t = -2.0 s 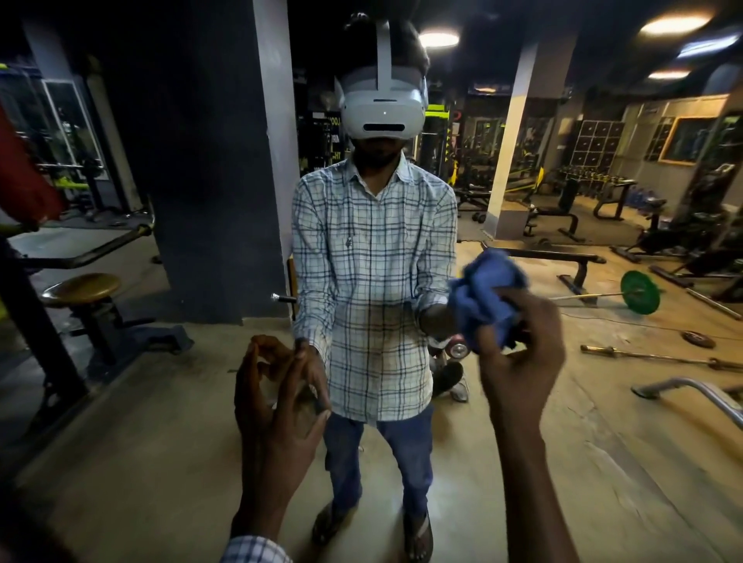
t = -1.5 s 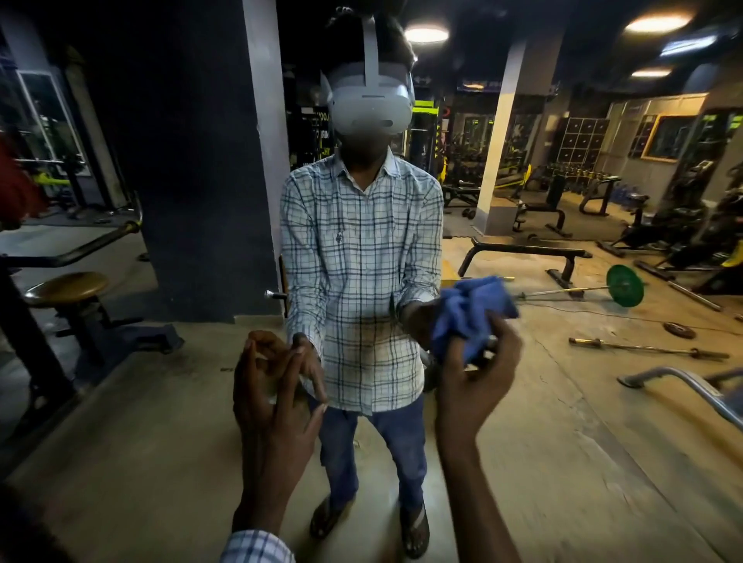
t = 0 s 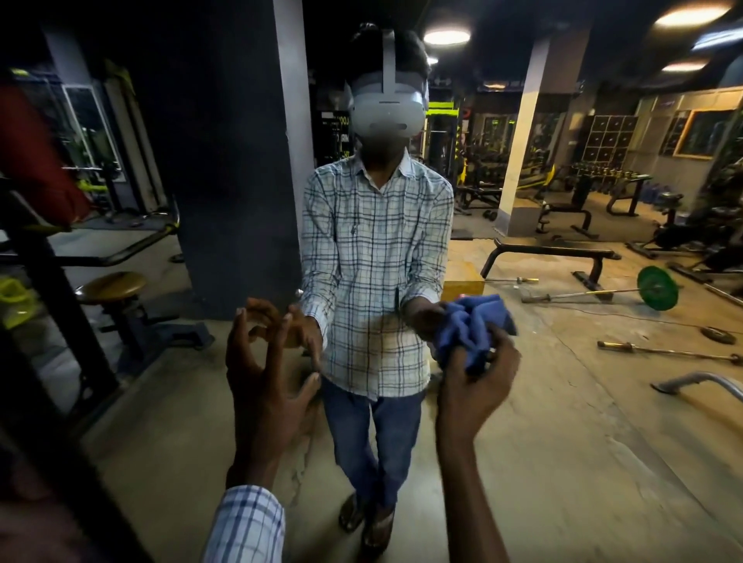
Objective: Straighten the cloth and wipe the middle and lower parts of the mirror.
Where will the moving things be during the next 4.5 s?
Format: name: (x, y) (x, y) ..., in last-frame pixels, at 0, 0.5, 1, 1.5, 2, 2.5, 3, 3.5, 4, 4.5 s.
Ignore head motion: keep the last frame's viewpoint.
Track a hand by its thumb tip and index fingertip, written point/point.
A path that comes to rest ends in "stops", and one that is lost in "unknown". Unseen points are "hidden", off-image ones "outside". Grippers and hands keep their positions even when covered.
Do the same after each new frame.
blue cloth: (475, 330) (387, 307) (389, 270) (436, 274) (295, 297) (344, 363) (375, 387) (336, 374) (229, 294) (312, 335)
left hand: (316, 374)/(281, 316) (301, 378)/(269, 314) (270, 377)/(239, 316) (264, 377)/(234, 317) (263, 374)/(235, 319) (254, 375)/(227, 317) (213, 381)/(185, 324) (185, 388)/(160, 327) (180, 387)/(146, 323) (177, 387)/(139, 324)
right hand: (462, 347)/(481, 329) (386, 321)/(391, 302) (392, 286)/(401, 265) (431, 290)/(459, 273) (300, 320)/(294, 293) (329, 385)/(339, 365) (369, 397)/(390, 390) (336, 371)/(351, 367) (226, 311)/(226, 288) (304, 352)/(320, 339)

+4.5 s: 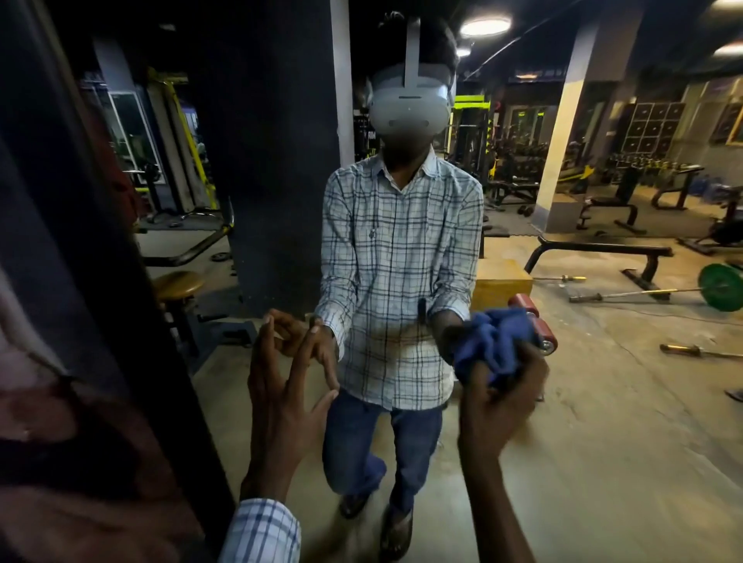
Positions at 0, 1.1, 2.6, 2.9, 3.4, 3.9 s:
blue cloth: (495, 344) (392, 345) (279, 352) (186, 334) (227, 389) (387, 432)
left hand: (335, 394)/(307, 329) (251, 394)/(231, 330) (165, 393)/(139, 331) (131, 389)/(129, 336) (132, 393)/(131, 338) (152, 397)/(130, 340)
right hand: (485, 362)/(507, 348) (383, 352)/(406, 339) (276, 363)/(289, 352) (183, 356)/(188, 336) (214, 407)/(229, 392) (385, 439)/(407, 435)

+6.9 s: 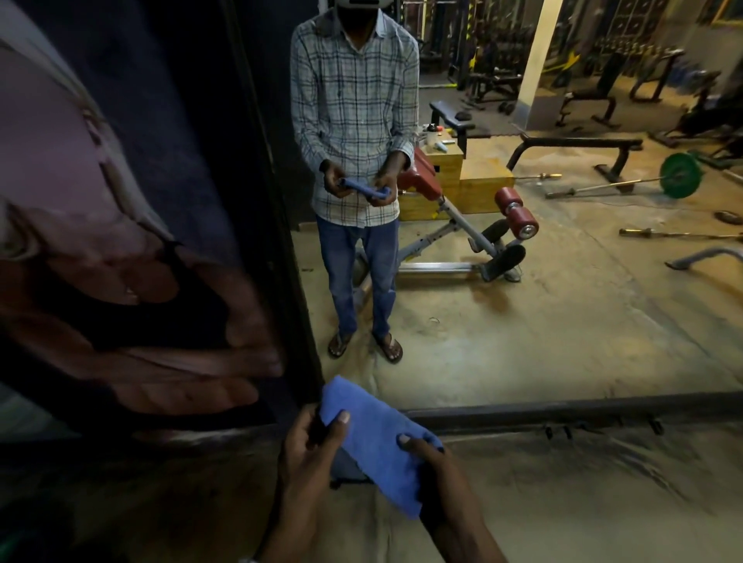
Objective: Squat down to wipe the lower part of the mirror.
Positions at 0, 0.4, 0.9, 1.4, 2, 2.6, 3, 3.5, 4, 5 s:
blue cloth: hidden (373, 445) (352, 445) (346, 419) (391, 360) (409, 312) (397, 308) (369, 267) (348, 253) (341, 305)

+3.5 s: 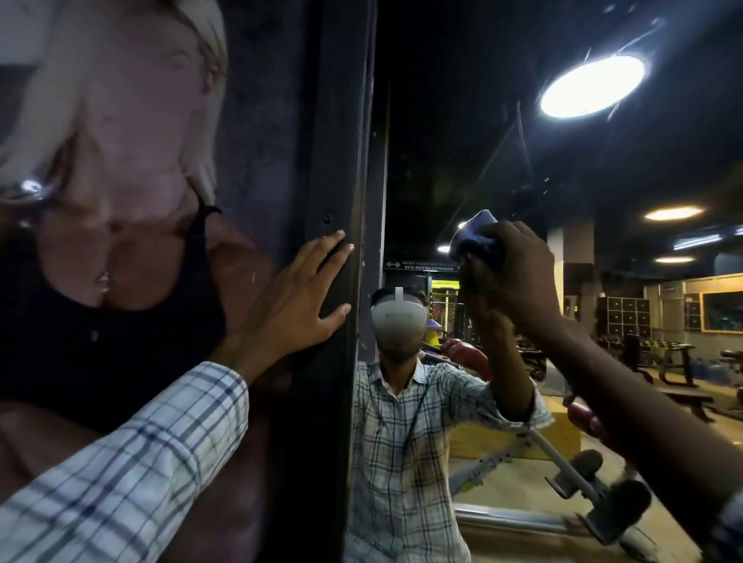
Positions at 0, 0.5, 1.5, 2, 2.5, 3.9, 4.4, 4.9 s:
blue cloth: (477, 236) (451, 196) (427, 297) (417, 384) (514, 253) (627, 298) (678, 332) (676, 366)
left hand: (350, 309)/(347, 243) (348, 326)/(344, 249) (336, 348)/(339, 270) (362, 359)/(357, 281) (454, 364)/(441, 287) (484, 375)/(486, 299) (565, 396)/(558, 313) (628, 415)/(596, 323)
right hand: (477, 259)/(483, 239) (452, 204)/(459, 193) (423, 326)/(422, 296) (430, 401)/(407, 379) (517, 267)/(519, 243) (622, 322)/(624, 292) (680, 354)/(676, 322) (685, 394)/(671, 367)

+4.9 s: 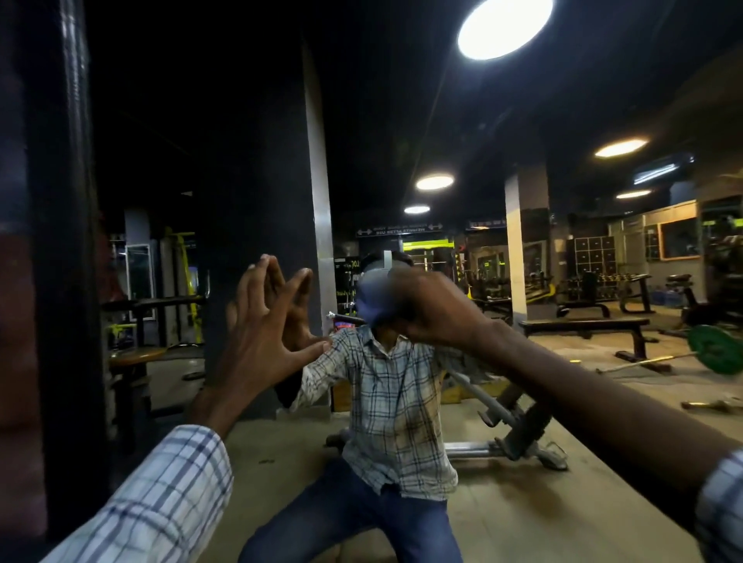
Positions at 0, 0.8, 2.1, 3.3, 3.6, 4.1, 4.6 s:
blue cloth: (378, 295) (419, 266) (432, 206) (496, 302) (587, 284) (578, 312) (612, 264)
left hand: (332, 343)/(302, 265) (343, 340)/(311, 261) (343, 341)/(312, 262) (449, 356)/(427, 277) (473, 349)/(454, 272) (525, 341)/(497, 258) (519, 344)/(494, 260)
right hand: (386, 319)/(374, 296) (419, 289)/(422, 262) (429, 222)/(432, 201) (504, 324)/(499, 299) (574, 312)/(579, 284) (585, 340)/(581, 311) (615, 287)/(620, 261)

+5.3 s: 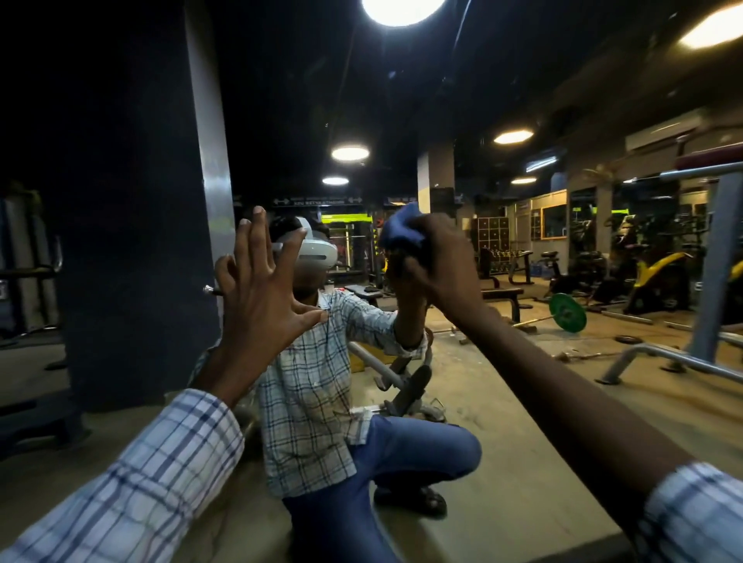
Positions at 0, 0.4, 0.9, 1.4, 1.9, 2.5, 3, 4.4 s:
blue cloth: (404, 231) (356, 197) (421, 217) (473, 234) (481, 298) (547, 211) (433, 194) (545, 204)
left hand: (327, 314)/(298, 228) (330, 311)/(302, 225) (331, 312)/(304, 225) (364, 320)/(349, 243) (433, 312)/(421, 241) (453, 315)/(432, 238) (456, 316)/(432, 238) (481, 300)/(472, 227)
right hand: (406, 254)/(411, 224) (362, 223)/(360, 195) (428, 238)/(422, 211) (472, 257)/(476, 231) (495, 316)/(485, 292) (543, 227)/(556, 209) (438, 215)/(435, 189) (543, 222)/(544, 205)

